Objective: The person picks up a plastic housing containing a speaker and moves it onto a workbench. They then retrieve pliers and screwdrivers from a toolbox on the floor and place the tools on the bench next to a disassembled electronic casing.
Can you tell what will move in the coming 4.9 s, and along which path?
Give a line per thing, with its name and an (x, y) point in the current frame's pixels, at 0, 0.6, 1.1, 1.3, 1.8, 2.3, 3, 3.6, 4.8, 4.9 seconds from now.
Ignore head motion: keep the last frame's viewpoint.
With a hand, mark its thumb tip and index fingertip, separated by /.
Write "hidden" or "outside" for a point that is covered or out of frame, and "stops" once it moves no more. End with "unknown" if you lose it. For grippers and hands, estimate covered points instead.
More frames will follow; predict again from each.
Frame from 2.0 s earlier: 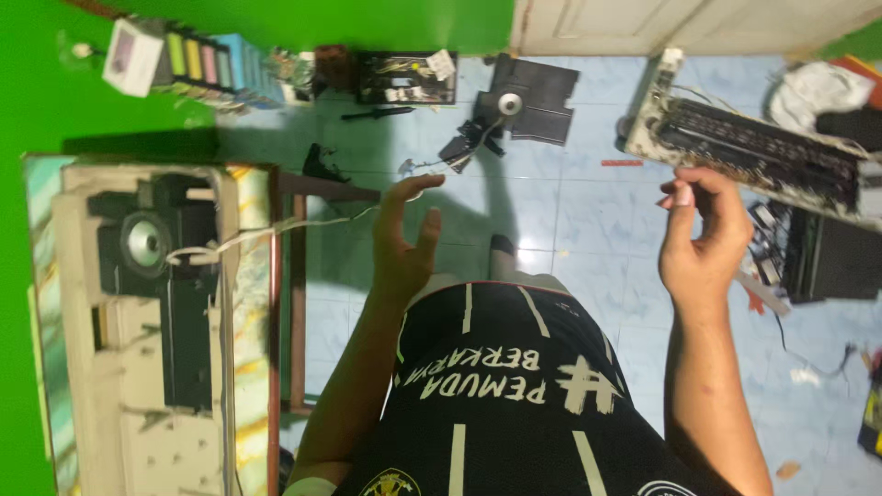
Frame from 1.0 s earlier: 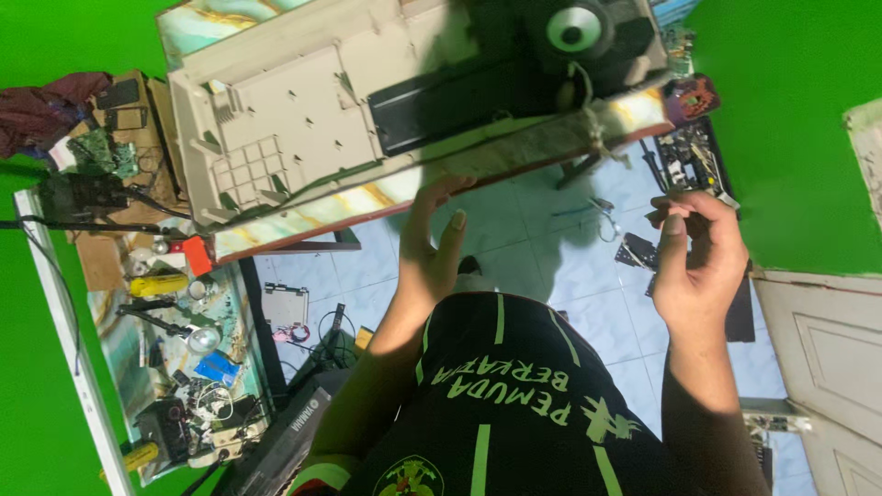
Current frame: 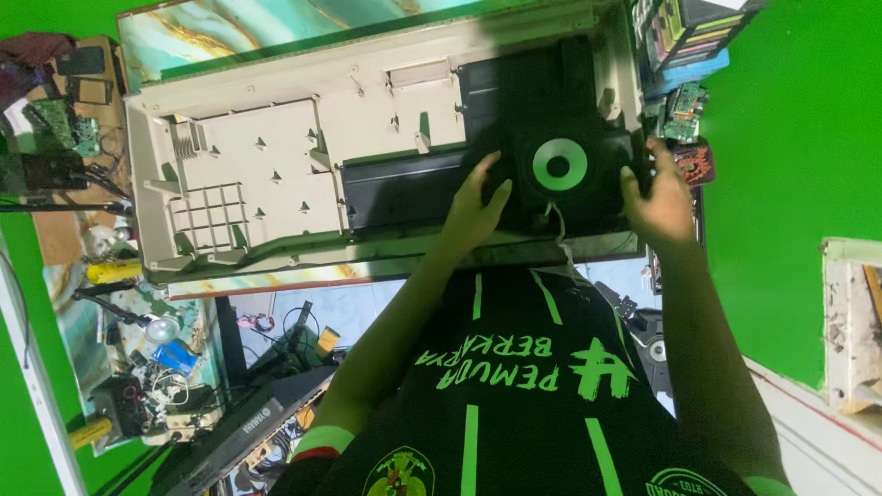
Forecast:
black plastic speaker housing: (521, 138) (526, 140) (537, 115) (530, 115) (563, 118) (655, 265) outside outside (646, 408) (642, 403)
left hand: (506, 187)/(494, 154) (543, 178)/(506, 146) (558, 173)/(511, 132) (551, 171)/(504, 132) (563, 192)/(536, 130) (613, 352)/(639, 280) outside outside (635, 422)/(653, 405) (632, 417)/(649, 400)
right hand: (623, 172)/(650, 142) (613, 154)/(631, 129) (637, 151)/(659, 107) (631, 157)/(654, 113) (670, 182)/(699, 140) (718, 384)/(749, 379) outside outside (639, 441)/(645, 447) (638, 435)/(644, 442)

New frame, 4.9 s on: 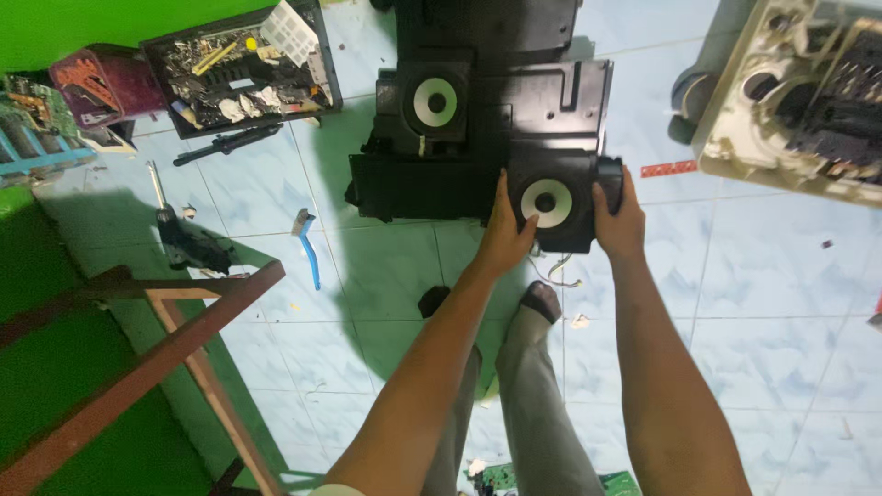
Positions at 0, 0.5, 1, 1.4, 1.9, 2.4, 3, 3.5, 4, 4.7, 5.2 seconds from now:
black plastic speaker housing: (524, 165) (527, 168) (514, 199) (514, 199) (514, 199) (514, 199) (514, 199) hidden hidden hidden hidden
left hand: (534, 215)/(499, 170) (530, 216)/(520, 164) (410, 394)/(418, 379) unknown
right hand: (596, 183)/(625, 158) (578, 193)/(605, 164) (629, 395)/(614, 386) unknown

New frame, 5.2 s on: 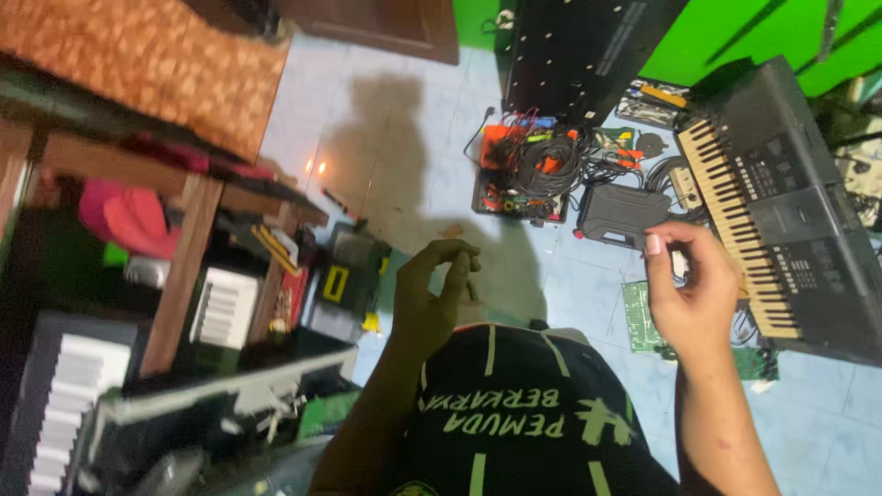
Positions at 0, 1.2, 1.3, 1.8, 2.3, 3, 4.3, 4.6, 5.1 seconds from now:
red-handled needle-nose pliers: hidden (494, 195) (494, 195) (494, 195) (494, 195) (500, 195) (497, 180) (500, 147) (462, 130)
bunch of screwdrivers: hidden hidden hidden (510, 178) (510, 178) (515, 186) (519, 163) (521, 138) (481, 125)
left hand: (462, 257)/(471, 254) (498, 157)/(499, 157) (496, 169)/(496, 168) (487, 203)/(488, 198) (494, 205)/(493, 197) (493, 195)/(496, 185) (494, 178)/(500, 178) (502, 158)/(507, 145) (484, 126)/(493, 111)
right hand: (649, 240)/(653, 235) (537, 166)/(538, 162) (531, 175)/(532, 171) (517, 196)/(514, 184) (518, 206)/(519, 202) (527, 200)/(524, 193) (515, 183)/(510, 190) (519, 165)/(511, 171) (480, 162)/(465, 174)

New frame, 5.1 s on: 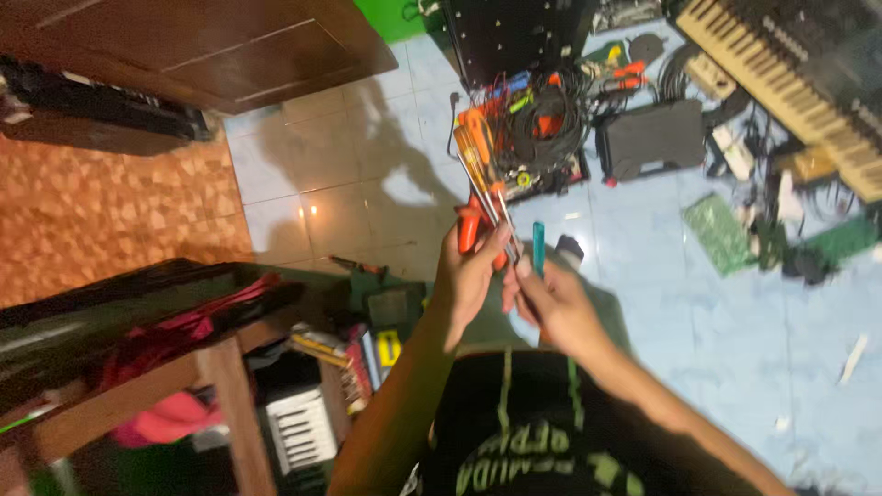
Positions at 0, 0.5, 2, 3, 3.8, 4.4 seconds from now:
red-handled needle-nose pliers: (474, 214) (473, 256) outside outside outside outside
bunch of screwdrivers: (503, 214) (518, 297) outside outside outside hidden
left hand: (508, 214)/(506, 181) (512, 303)/(518, 259) outside outside outside outside
right hand: (521, 256)/(508, 274) (528, 353)/(500, 354) outside outside outside outside

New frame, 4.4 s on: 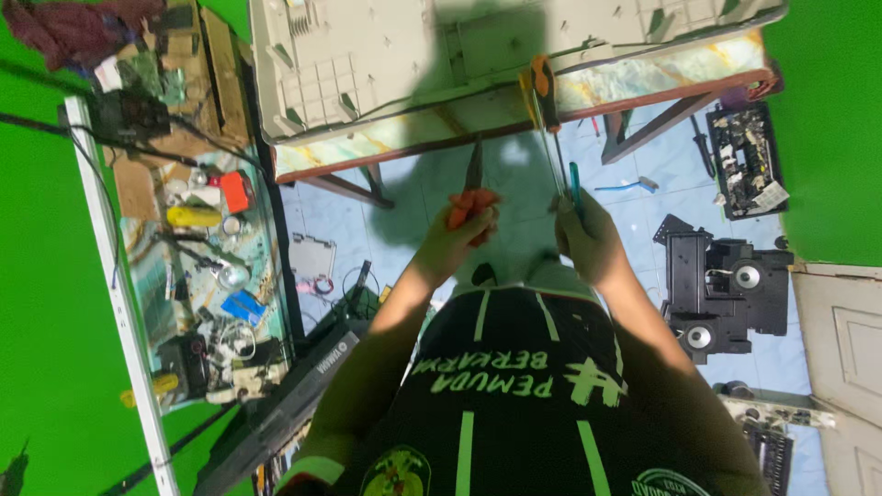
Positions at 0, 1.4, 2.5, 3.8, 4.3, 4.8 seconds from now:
red-handled needle-nose pliers: (473, 197) (466, 77) (459, 107) (465, 93) (465, 78) (471, 80)
bunch of screwdrivers: (557, 154) outside (517, 64) (512, 61) (510, 64) (521, 60)
beige plastic keyboard casing: (489, 48) outside (507, 11) stops
left hand: (487, 213)/(496, 199) (464, 83)/(465, 55) (464, 124)/(451, 92) (469, 98)/(469, 71) (480, 91)/(464, 55) (482, 90)/(465, 62)
right hand: (564, 201)/(553, 211) (553, 40)/(557, 29) (557, 76)/(545, 63) (551, 73)/(544, 55) (547, 71)/(537, 60) (551, 78)/(540, 63)

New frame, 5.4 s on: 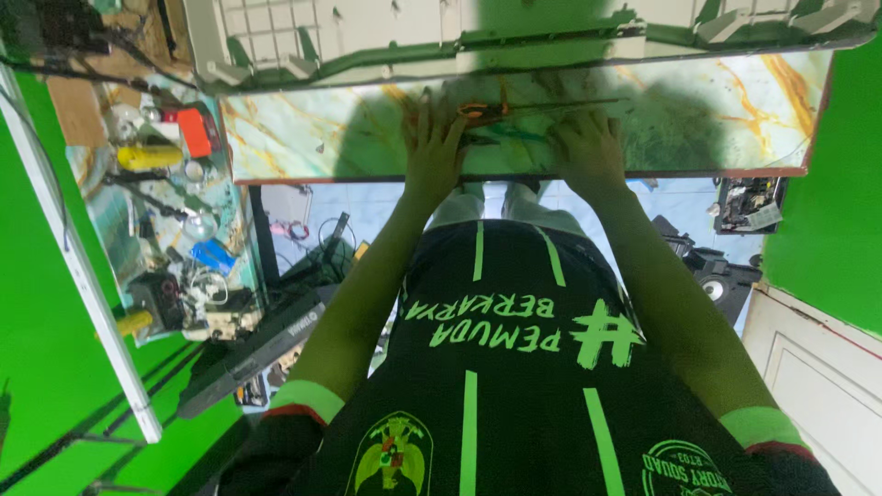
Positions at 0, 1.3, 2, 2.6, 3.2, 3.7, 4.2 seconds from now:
left hand: (468, 149)/(461, 113) (477, 145)/(474, 106) (475, 146)/(453, 110) (462, 144)/(448, 110) (465, 139)/(451, 125) (455, 145)/(457, 154) (515, 150)/(515, 130)
right hand: (554, 146)/(552, 135) (567, 119)/(570, 92) (588, 121)/(576, 95) (597, 147)/(616, 107) (611, 131)/(619, 107) (612, 124)/(613, 132) (609, 133)/(613, 113)

